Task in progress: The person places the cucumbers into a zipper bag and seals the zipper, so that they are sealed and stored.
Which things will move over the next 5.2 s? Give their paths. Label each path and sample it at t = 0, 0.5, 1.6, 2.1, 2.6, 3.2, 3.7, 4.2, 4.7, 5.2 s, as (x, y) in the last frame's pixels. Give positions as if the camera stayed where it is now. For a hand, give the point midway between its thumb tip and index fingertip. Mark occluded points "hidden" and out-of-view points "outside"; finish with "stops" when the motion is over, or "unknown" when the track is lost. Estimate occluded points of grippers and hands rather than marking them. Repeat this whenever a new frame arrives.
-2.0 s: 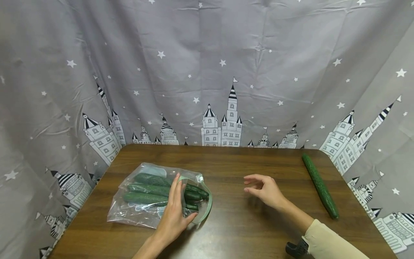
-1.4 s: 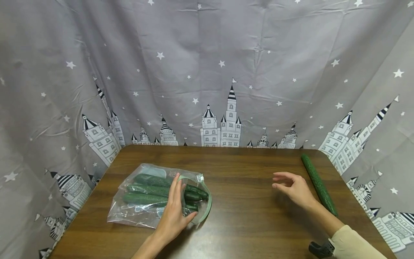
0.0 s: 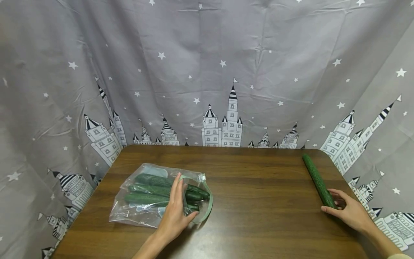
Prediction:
long green cucumber: (320, 186) (319, 185) (312, 167) (298, 167) (280, 170) (267, 180) (251, 190) (229, 191) (214, 191) (194, 186)
right hand: (316, 197) (318, 200) (322, 180) (312, 177) (297, 177) (287, 184) (273, 190) (250, 191) (231, 194) (211, 186)

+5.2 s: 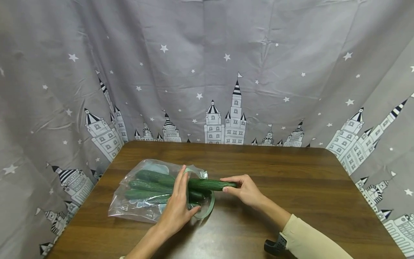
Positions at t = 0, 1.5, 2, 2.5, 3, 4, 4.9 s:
long green cucumber: (196, 184) (170, 181) (170, 181) (167, 181) (166, 180) (166, 180) hidden
left hand: (187, 190) (188, 190) (190, 191) (190, 191) (193, 197) (206, 217) (196, 177)
right hand: (213, 185) (198, 186) (201, 185) (194, 184) (208, 183) (236, 179) (205, 183)

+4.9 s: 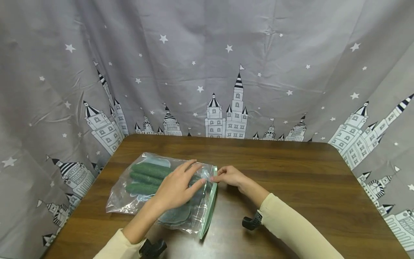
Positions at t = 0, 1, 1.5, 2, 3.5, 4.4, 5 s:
left hand: (197, 171) (203, 160) stops
right hand: (206, 178) (208, 170) (208, 160) (209, 163) (210, 182) (210, 192) (210, 198)

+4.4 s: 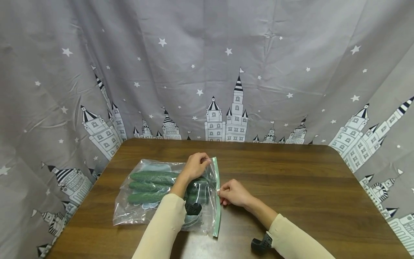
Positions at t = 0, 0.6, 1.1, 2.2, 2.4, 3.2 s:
right hand: (211, 196) (211, 203) (211, 209) (213, 226) (215, 231) (216, 234)

